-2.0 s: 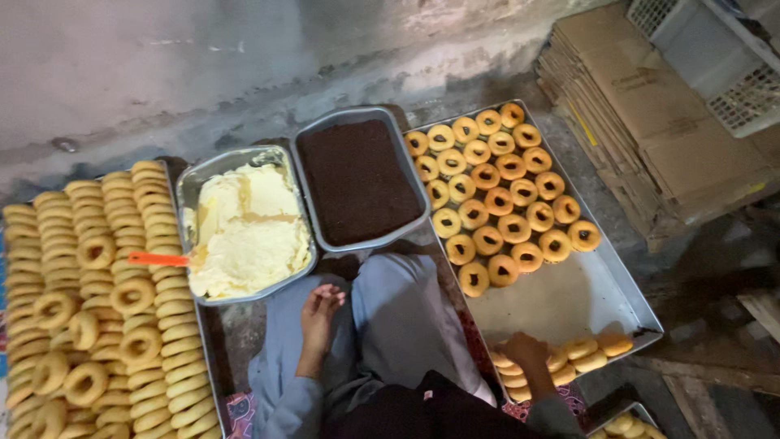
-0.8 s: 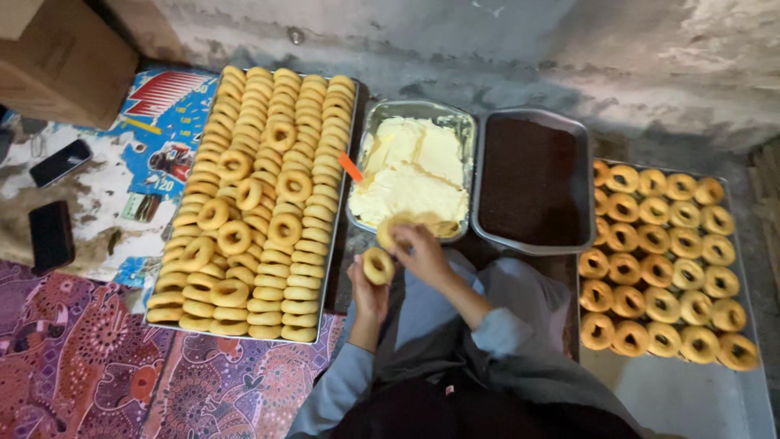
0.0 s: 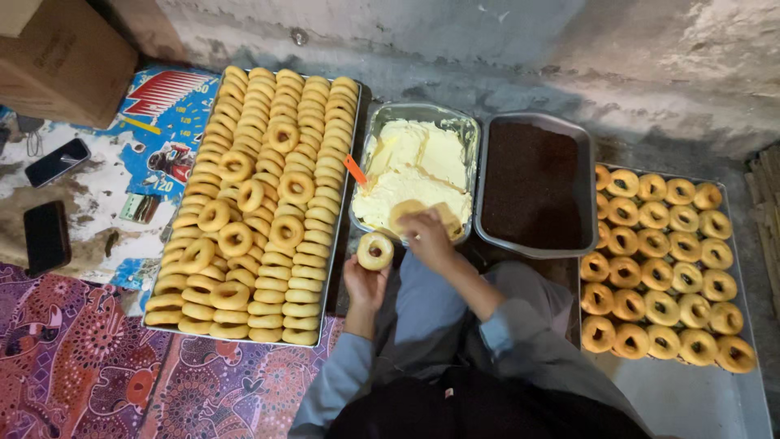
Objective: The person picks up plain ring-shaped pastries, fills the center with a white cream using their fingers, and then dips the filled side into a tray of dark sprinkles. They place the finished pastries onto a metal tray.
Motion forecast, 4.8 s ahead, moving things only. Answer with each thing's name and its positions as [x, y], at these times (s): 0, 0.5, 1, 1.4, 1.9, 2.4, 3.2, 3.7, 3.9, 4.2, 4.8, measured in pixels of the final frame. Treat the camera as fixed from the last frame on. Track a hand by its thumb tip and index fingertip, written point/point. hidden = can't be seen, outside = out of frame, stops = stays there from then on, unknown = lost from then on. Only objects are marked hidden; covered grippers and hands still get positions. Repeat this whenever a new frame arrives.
golden ring pastry: [408, 217] [416, 215] [411, 250] [470, 233] [558, 217] [558, 205] [650, 351] [602, 360] [600, 368] stops
golden ring pastry: [374, 251] [382, 257] [399, 267] [437, 260] [520, 208] [510, 210] hidden hidden hidden hidden hidden
golden ring pastry: outside outside outside outside outside outside outside outside outside outside [575, 338]
golden ring pastry: outside outside outside outside outside outside outside outside outside [608, 417] [494, 316]
left hand: [352, 254]/[370, 242] [357, 255]/[379, 244] [380, 256]/[400, 249] [418, 253]/[435, 249] [518, 221]/[512, 210] [493, 209]/[506, 206] [491, 274]/[485, 270] [474, 290]/[477, 268] [479, 300]/[484, 283] [494, 309]/[495, 297] [506, 287]/[528, 289]
right hand: [403, 235]/[398, 225] [411, 233]/[403, 221] [418, 268]/[416, 251] [479, 250]/[477, 235] [579, 221]/[575, 213] [560, 222]/[569, 207] [656, 359]/[656, 348] [613, 363]/[605, 362] [626, 383]/[646, 395] outside [548, 327]/[554, 306]

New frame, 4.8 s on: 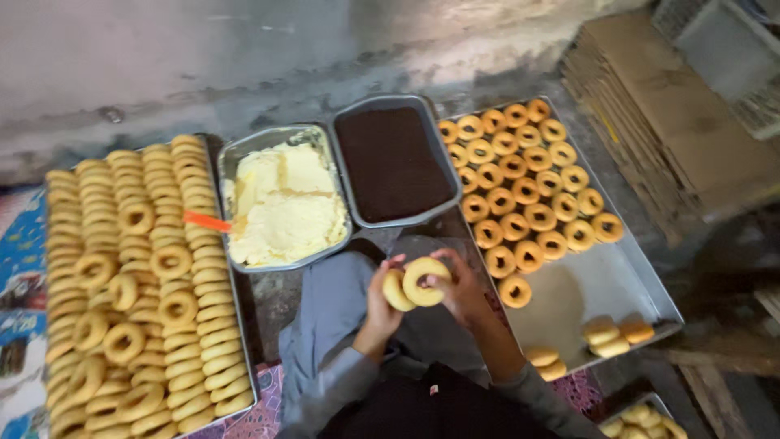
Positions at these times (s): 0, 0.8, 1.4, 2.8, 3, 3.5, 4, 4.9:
golden ring pastry: [427, 280] [268, 232] [287, 230] [417, 186] [431, 188] [391, 173] [519, 220] [545, 285]
golden ring pastry: [397, 289] [279, 307] [280, 291] [395, 201] [397, 212] [394, 203] hidden hidden
left hand: [385, 261]/[407, 254] [238, 315]/[267, 294] [245, 302]/[266, 281] [395, 205]/[389, 204] [394, 207]/[393, 204] [382, 193]/[392, 185] [387, 205]/[388, 197] [392, 195]/[391, 186]
right hand: [427, 279]/[428, 258] [272, 253]/[264, 241] [295, 250]/[281, 242] [430, 184]/[427, 178] [452, 184]/[444, 178] [400, 188]/[396, 172] [527, 224]/[523, 218] [515, 243]/[537, 232]

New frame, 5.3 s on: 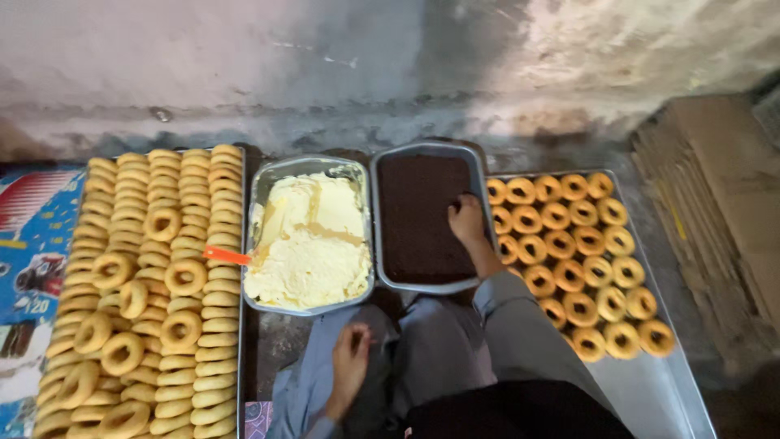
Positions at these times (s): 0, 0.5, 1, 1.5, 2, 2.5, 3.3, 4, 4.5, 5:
golden ring pastry: outside outside outside outside outside outside [628, 434] [460, 341] [326, 338] [296, 264]
golden ring pastry: outside outside outside outside outside outside outside [452, 361] [313, 364] [272, 329]
left hand: [369, 328]/[370, 325] [370, 325]/[367, 327] [374, 328]/[373, 330] [378, 323]/[377, 324] [378, 322]/[376, 322] [381, 320]/[380, 319] [385, 322]/[384, 321] [426, 343]/[440, 336] [300, 336]/[326, 322] [249, 325]/[277, 311]
right hand: [449, 204]/[457, 192] [404, 181]/[416, 171] [406, 257]/[405, 237] [453, 239]/[444, 231] [458, 258]/[460, 247] [532, 372]/[540, 357] [643, 432]/outside [458, 359]/[472, 333] [326, 340]/[324, 318] [290, 287]/[286, 273]

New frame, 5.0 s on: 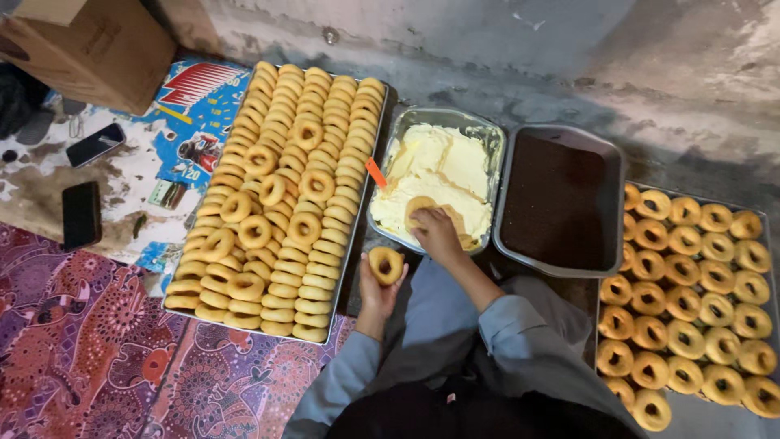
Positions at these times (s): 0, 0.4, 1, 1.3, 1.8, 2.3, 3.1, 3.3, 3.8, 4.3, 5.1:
golden ring pastry: [422, 212] [417, 218] [423, 251] [450, 258] [509, 242] [571, 237] [588, 244] [683, 338] [681, 404] stops
golden ring pastry: [385, 265] [387, 260] [410, 269] [425, 272] [482, 270] [545, 221] [599, 253] hidden hidden hidden hidden
golden ring pastry: outside outside outside outside outside outside outside outside outside outside [591, 368]
golden ring pastry: outside outside outside outside outside outside outside outside outside outside [582, 378]
left hand: [361, 256]/[385, 251] [363, 254]/[387, 245] [386, 258]/[409, 250] [401, 262]/[425, 257] [462, 262]/[478, 263] [537, 225]/[535, 217] [555, 233]/[550, 222] [538, 237]/[517, 207] [480, 262]/[471, 245] [460, 264]/[455, 252] [510, 327]/[517, 321]
right hand: [411, 231]/[412, 217] [410, 243]/[407, 231] [423, 272]/[421, 253] [449, 283]/[445, 266] [514, 252]/[515, 240] [594, 241]/[588, 231] [619, 258]/[604, 249] [703, 350]/[697, 340] [701, 409]/[699, 413] outside [562, 368]/[588, 352]

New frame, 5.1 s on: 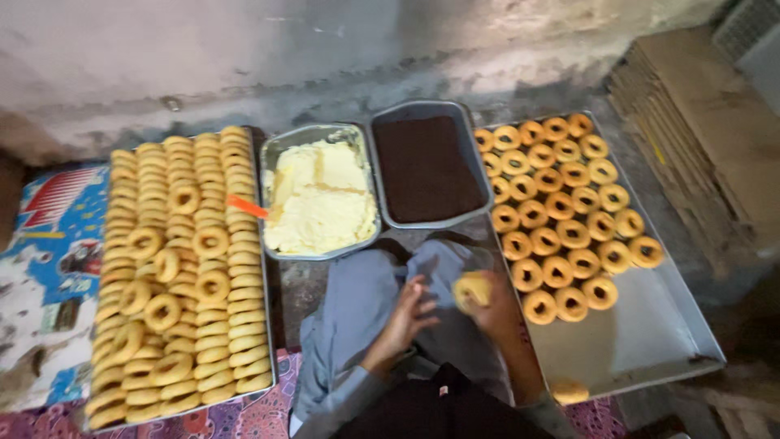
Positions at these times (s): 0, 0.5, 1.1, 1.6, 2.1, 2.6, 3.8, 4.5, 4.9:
golden ring pastry: [473, 289] [336, 300] [295, 216] [304, 218] [284, 258] [273, 285] [352, 271] [457, 198] [435, 173]
golden ring pastry: [468, 300] [324, 311] [280, 278] [277, 276] [275, 283] [272, 303] [351, 286] [425, 188] [418, 186]
left hand: [409, 288]/[418, 280] [306, 292]/[336, 280] [261, 284]/[279, 271] [265, 288]/[276, 273] [263, 289]/[276, 271] [263, 307]/[273, 287] [343, 287]/[355, 277] [424, 197]/[422, 187] [400, 191]/[413, 187]
right hand: [467, 302]/[482, 279] [340, 293]/[338, 279] [294, 235]/[284, 222] [299, 239]/[290, 225] [289, 279]/[280, 262] [287, 298]/[278, 280] [363, 286]/[357, 267] [474, 198]/[470, 193] [438, 188]/[438, 173]

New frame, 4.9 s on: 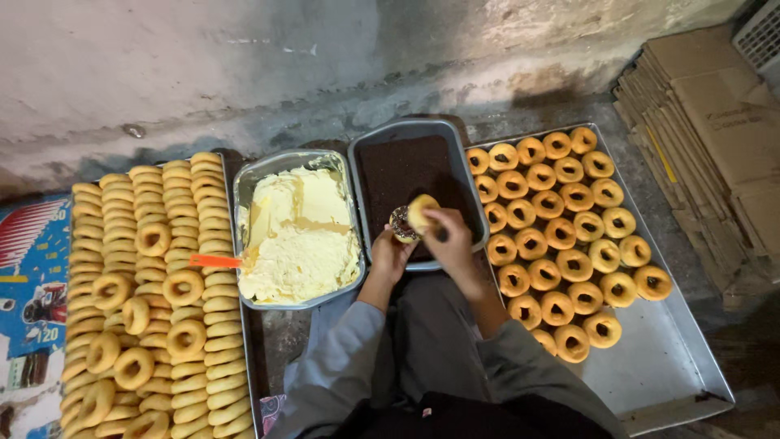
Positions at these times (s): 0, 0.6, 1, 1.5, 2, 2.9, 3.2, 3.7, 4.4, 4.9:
golden ring pastry: [423, 213] [535, 248] [676, 347] [634, 318] [619, 319] stops
golden ring pastry: [405, 224] [552, 299] [665, 356] hidden hidden hidden hidden hidden hidden hidden
golden ring pastry: hidden hidden hidden hidden hidden [223, 433] [221, 427] [330, 368] [284, 288] [272, 289]
golden ring pastry: hidden hidden hidden hidden hidden hidden hidden [326, 393] [279, 336] [274, 323]
left hand: [387, 224]/[401, 218] [418, 241]/[401, 221] [352, 324]/[356, 312] [263, 382]/[266, 369] [237, 394]/[230, 391] [246, 395]/[201, 420] [236, 404]/[204, 428] [323, 383]/[297, 375] [259, 332]/[279, 318] [256, 325]/[275, 305]
right hand: [426, 229]/[426, 213] [548, 258]/[543, 254] [687, 342]/[684, 337] [645, 305]/[640, 306] [630, 313]/[663, 336] [380, 362]/[380, 344] [385, 365]/[383, 348] [357, 351]/[351, 339] [289, 311]/[274, 296] [283, 310]/[267, 300]

